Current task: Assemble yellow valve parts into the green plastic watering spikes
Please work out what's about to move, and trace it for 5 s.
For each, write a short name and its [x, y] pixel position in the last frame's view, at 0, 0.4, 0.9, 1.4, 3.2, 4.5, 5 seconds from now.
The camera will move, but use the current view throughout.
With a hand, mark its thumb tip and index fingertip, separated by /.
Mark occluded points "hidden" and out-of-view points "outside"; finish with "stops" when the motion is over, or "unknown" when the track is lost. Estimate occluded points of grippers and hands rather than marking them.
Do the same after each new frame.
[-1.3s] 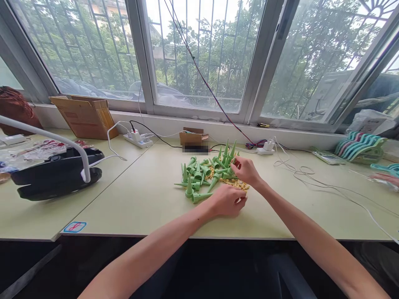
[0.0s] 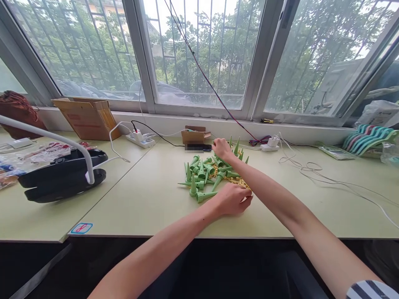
green plastic watering spike: hidden hidden [178, 171] [178, 171] [241, 151] [226, 170] [226, 170]
left hand: [248, 198]/[246, 203] [249, 198]/[248, 203] [249, 198]/[247, 203] [250, 199]/[246, 204] [243, 155]/[239, 159] [231, 173]/[228, 174] [229, 172]/[228, 174]
right hand: [213, 146]/[214, 149] [213, 148]/[215, 152] [216, 148]/[216, 151] [216, 156]/[216, 156] outside/[233, 296] [232, 177]/[234, 181] [234, 181]/[236, 182]

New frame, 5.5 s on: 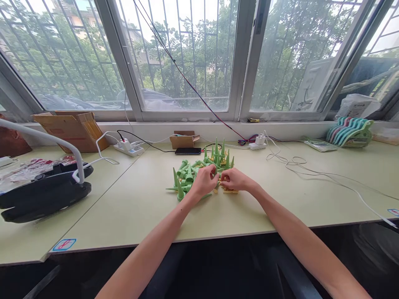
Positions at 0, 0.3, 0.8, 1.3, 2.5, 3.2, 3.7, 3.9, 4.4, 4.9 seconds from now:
right hand: [224, 183]/[225, 184] [224, 181]/[225, 184] [223, 177]/[226, 180] [221, 176]/[222, 179] [219, 190]/[219, 190] [222, 186]/[221, 190] [223, 182]/[219, 185] [222, 179]/[219, 183] [220, 177]/[223, 184] [219, 178]/[218, 185]

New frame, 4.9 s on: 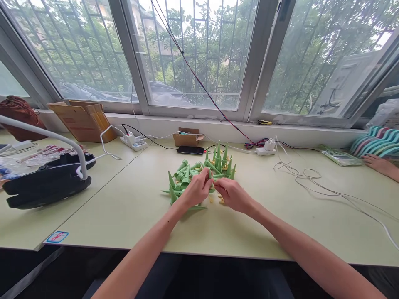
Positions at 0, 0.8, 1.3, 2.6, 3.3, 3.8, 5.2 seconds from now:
right hand: [218, 186]/[216, 193] [220, 184]/[216, 185] [222, 181]/[220, 184] [220, 182]/[218, 185] stops

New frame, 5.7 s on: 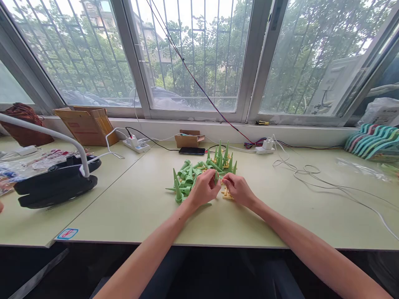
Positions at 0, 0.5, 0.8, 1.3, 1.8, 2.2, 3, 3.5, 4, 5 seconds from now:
green plastic watering spike: [216, 177] [217, 177] [217, 179] [213, 175] [218, 178] [217, 175] [218, 178] [219, 177] [219, 181] [219, 186]
left hand: [219, 181]/[217, 182] [221, 185]/[222, 180] [221, 184]/[222, 181] [218, 179]/[217, 176] [222, 184]/[222, 183] [220, 181]/[221, 178] [217, 184]/[223, 175] [217, 171]/[218, 173] [218, 171]/[217, 180] [219, 175]/[219, 176]
right hand: [224, 179]/[224, 185] [224, 178]/[227, 185] [223, 177]/[231, 187] [221, 180]/[220, 183] [223, 177]/[228, 188] [223, 176]/[227, 185] [225, 176]/[232, 186] [226, 174]/[233, 184] [225, 175]/[230, 185] [224, 176]/[230, 185]

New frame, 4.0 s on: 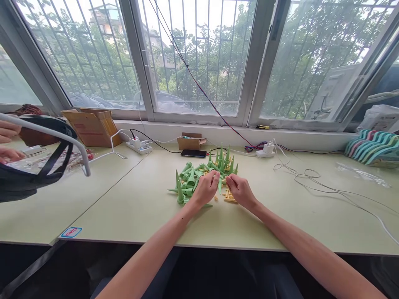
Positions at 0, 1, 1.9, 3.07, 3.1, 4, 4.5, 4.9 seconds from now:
left hand: [220, 173]/[219, 182] [220, 177]/[221, 178] [223, 182]/[221, 178] [224, 182]/[221, 175] [224, 181]/[221, 174] [217, 170]/[221, 178] [223, 177]/[221, 174] [224, 184]/[224, 171]

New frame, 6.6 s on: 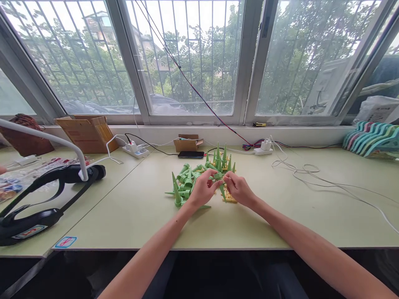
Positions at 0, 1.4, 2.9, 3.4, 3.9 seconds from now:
green plastic watering spike: [222, 188] [219, 182] [220, 178] stops
left hand: [223, 181]/[218, 176] [223, 182]/[221, 181] [223, 181]/[217, 175] [223, 186]/[219, 178] [216, 173]/[212, 184]

